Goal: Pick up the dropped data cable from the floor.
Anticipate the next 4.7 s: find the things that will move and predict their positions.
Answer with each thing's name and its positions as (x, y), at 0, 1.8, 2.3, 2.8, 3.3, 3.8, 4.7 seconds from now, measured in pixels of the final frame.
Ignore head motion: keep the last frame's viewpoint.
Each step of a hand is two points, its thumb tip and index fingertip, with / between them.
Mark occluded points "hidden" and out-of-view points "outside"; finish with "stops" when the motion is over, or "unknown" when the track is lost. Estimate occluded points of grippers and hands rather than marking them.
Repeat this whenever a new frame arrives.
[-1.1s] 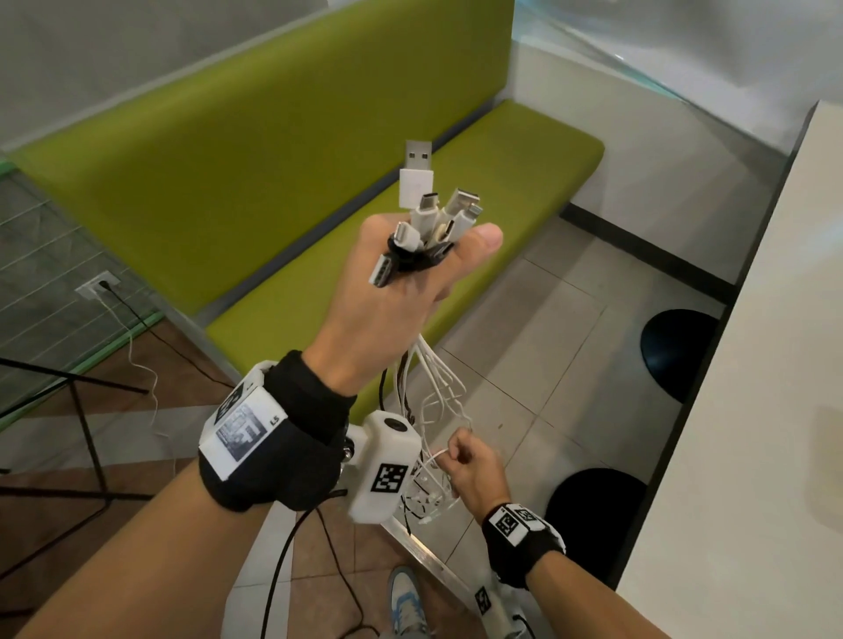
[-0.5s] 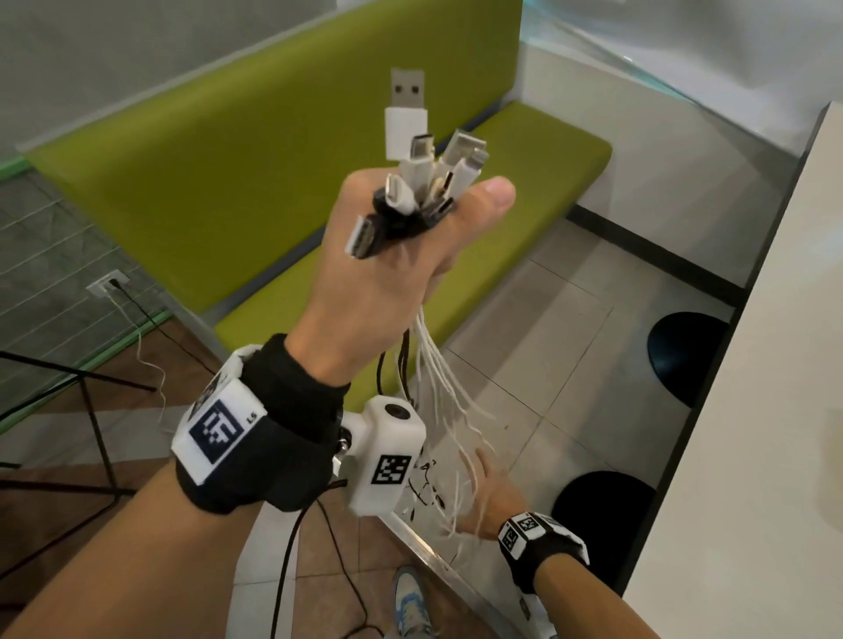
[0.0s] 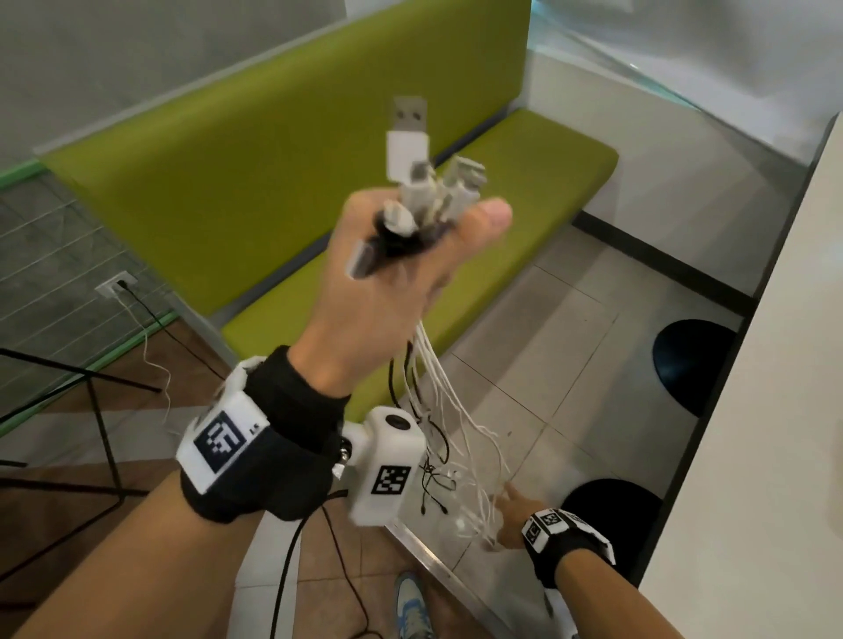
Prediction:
bundle of black and white data cables: (421, 340) (461, 333) (417, 319) (421, 318) (397, 317) (456, 327) (462, 375)
left hand: (497, 202)/(424, 263) (575, 198)/(479, 244) (506, 145)/(417, 216) (511, 164)/(409, 213) (471, 180)/(410, 224) (524, 310)/(471, 345) (525, 360)/(481, 403)

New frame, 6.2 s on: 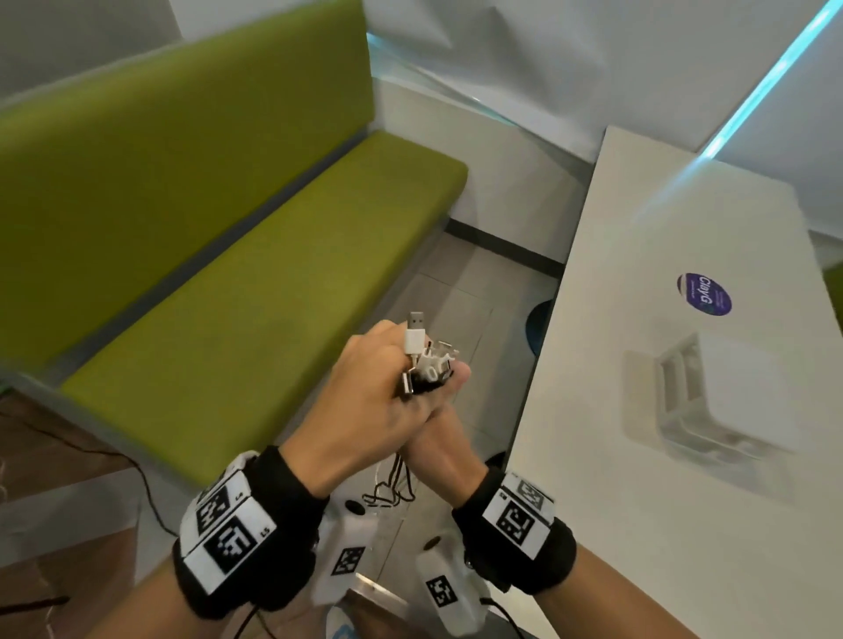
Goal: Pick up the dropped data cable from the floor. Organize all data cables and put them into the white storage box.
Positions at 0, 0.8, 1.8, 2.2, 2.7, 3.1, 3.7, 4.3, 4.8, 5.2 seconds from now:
bundle of black and white data cables: (421, 382) (773, 480) (826, 591) (835, 582) outside outside outside outside outside outside
left hand: (470, 365)/(447, 377) (786, 499)/(740, 472) (808, 578)/(805, 579) outside/(798, 574) outside outside outside outside/(776, 637) outside/(778, 630) outside/(783, 637)
right hand: (368, 383)/(358, 373) (820, 433)/(765, 465) outside/(793, 531) outside/(828, 570) outside outside outside outside outside outside

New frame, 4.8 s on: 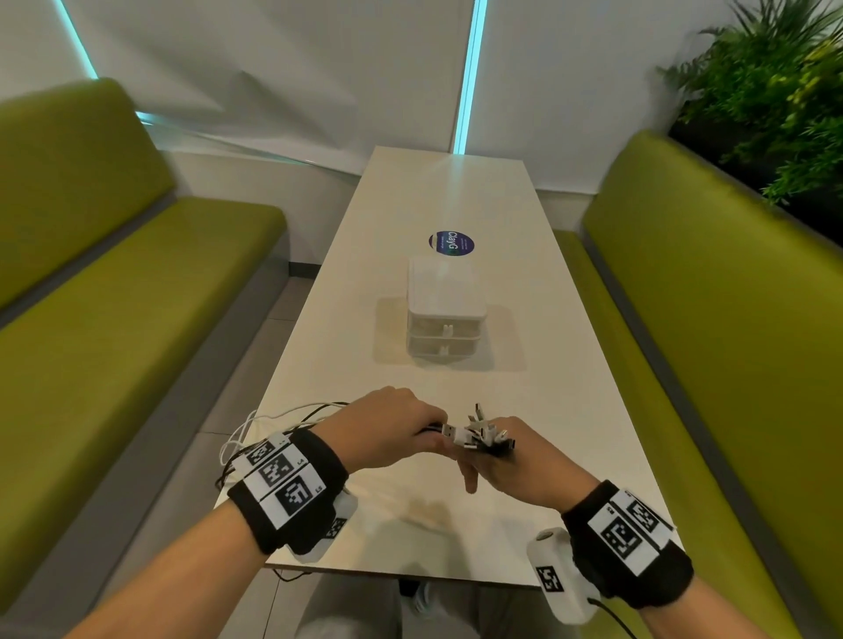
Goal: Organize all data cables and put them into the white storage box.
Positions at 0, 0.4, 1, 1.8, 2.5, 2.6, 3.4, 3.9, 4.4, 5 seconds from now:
bundle of black and white data cables: (454, 433) (470, 440) (439, 427) (399, 422) (429, 407) (431, 404) (448, 391) (469, 399) (481, 368) (486, 394)
left hand: (450, 436)/(424, 439) (455, 439)/(426, 441) (434, 451)/(395, 438) (239, 425)/(241, 409) (398, 428)/(392, 422) (380, 425)/(362, 428) (437, 379)/(432, 365) (496, 415)/(495, 347) (459, 388)/(431, 411) (472, 435)/(476, 432)
right hand: (454, 447)/(470, 488) (442, 435)/(443, 468) (469, 410)/(514, 447) (500, 414)/(540, 426) (523, 389)/(549, 411) (528, 387)/(555, 411) (494, 390)/(528, 413) (487, 403)/(525, 422) (527, 353)/(550, 386) (452, 393)/(481, 398)

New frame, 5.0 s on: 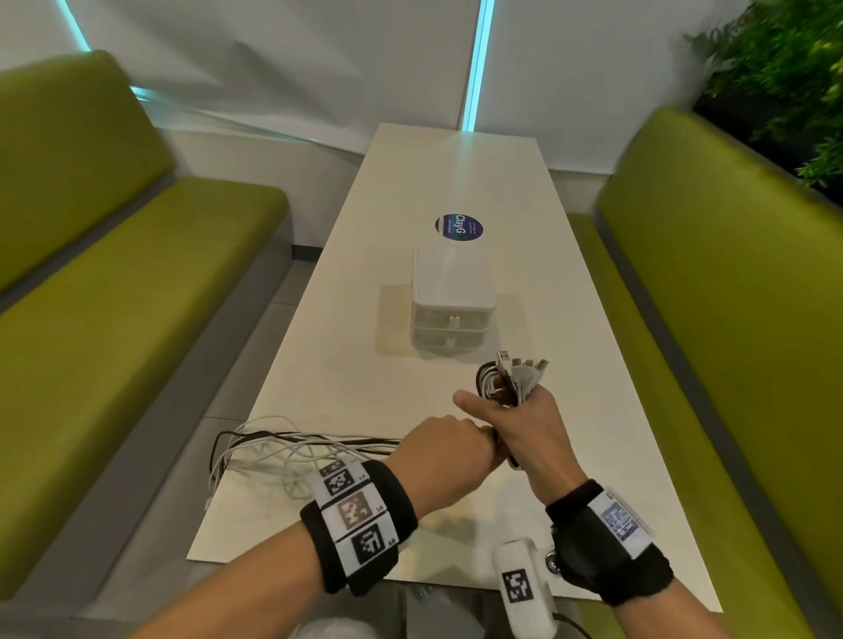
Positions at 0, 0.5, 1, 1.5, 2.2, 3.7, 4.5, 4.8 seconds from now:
bundle of black and white data cables: (495, 395) (515, 412) (509, 417) (491, 418) (487, 416) (470, 420) (458, 421) (456, 427)
left hand: (479, 439)/(484, 434) (515, 433)/(498, 416) (475, 431)/(459, 445) (403, 406)/(399, 390) (419, 419)/(389, 408) (396, 446)/(400, 442) (320, 350)/(274, 364) (339, 370)/(364, 360)
right hand: (458, 395)/(490, 400) (513, 364)/(514, 372) (582, 324)/(586, 358) (561, 345)/(586, 363) (564, 346)/(591, 363) (555, 343)/(577, 359) (565, 363)/(572, 362) (561, 359)/(568, 355)

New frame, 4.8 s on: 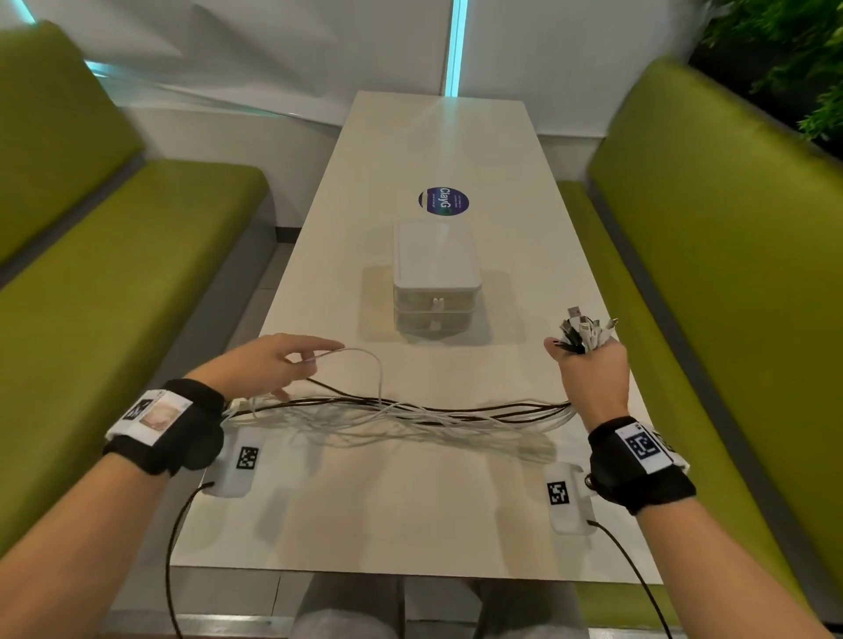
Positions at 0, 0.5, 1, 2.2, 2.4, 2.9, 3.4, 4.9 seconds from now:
bundle of black and white data cables: (441, 415) (441, 413) (436, 409) (499, 377) (480, 393) (451, 382) (479, 359) (510, 334)
left hand: (315, 362)/(342, 351) (247, 395)/(243, 397) (293, 311)/(261, 325) (484, 409)/(448, 415) (454, 406)/(410, 412) (443, 394)/(433, 400) (424, 369)/(392, 386) (404, 426)/(389, 306)
right hand: (549, 339)/(557, 334) (540, 338)/(543, 336) (533, 343)/(532, 339) (557, 260)/(568, 310) (469, 313)/(503, 338) (427, 425)/(434, 401) (454, 376)/(450, 371) (498, 320)/(515, 350)

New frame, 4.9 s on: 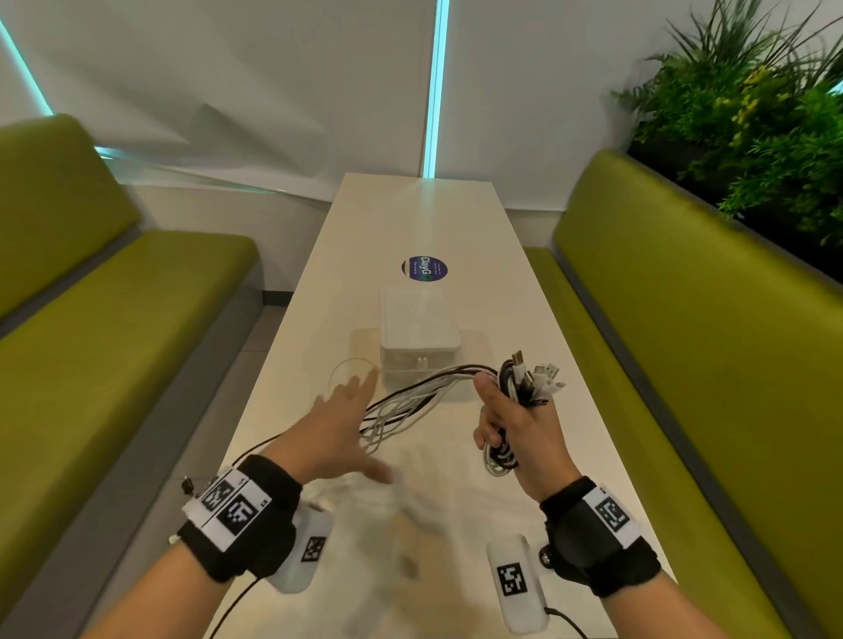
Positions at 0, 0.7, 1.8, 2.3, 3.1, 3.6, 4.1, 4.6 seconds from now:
bundle of black and white data cables: (487, 389) (481, 416) (459, 426) (464, 450) (474, 430) (478, 428) (472, 437) (423, 432)
left hand: (394, 480)/(378, 365) (472, 409)/(465, 411) (470, 443)/(437, 437) (441, 494)/(390, 508) (459, 474)/(443, 485) (443, 481)/(399, 498) (433, 481)/(377, 475) (409, 444)/(389, 456)
right hand: (476, 376)/(492, 402) (461, 386)/(466, 406) (457, 380)/(460, 408) (481, 357)/(493, 404) (456, 367)/(468, 390) (428, 387)/(460, 413) (428, 431)/(445, 433) (398, 486)/(411, 440)

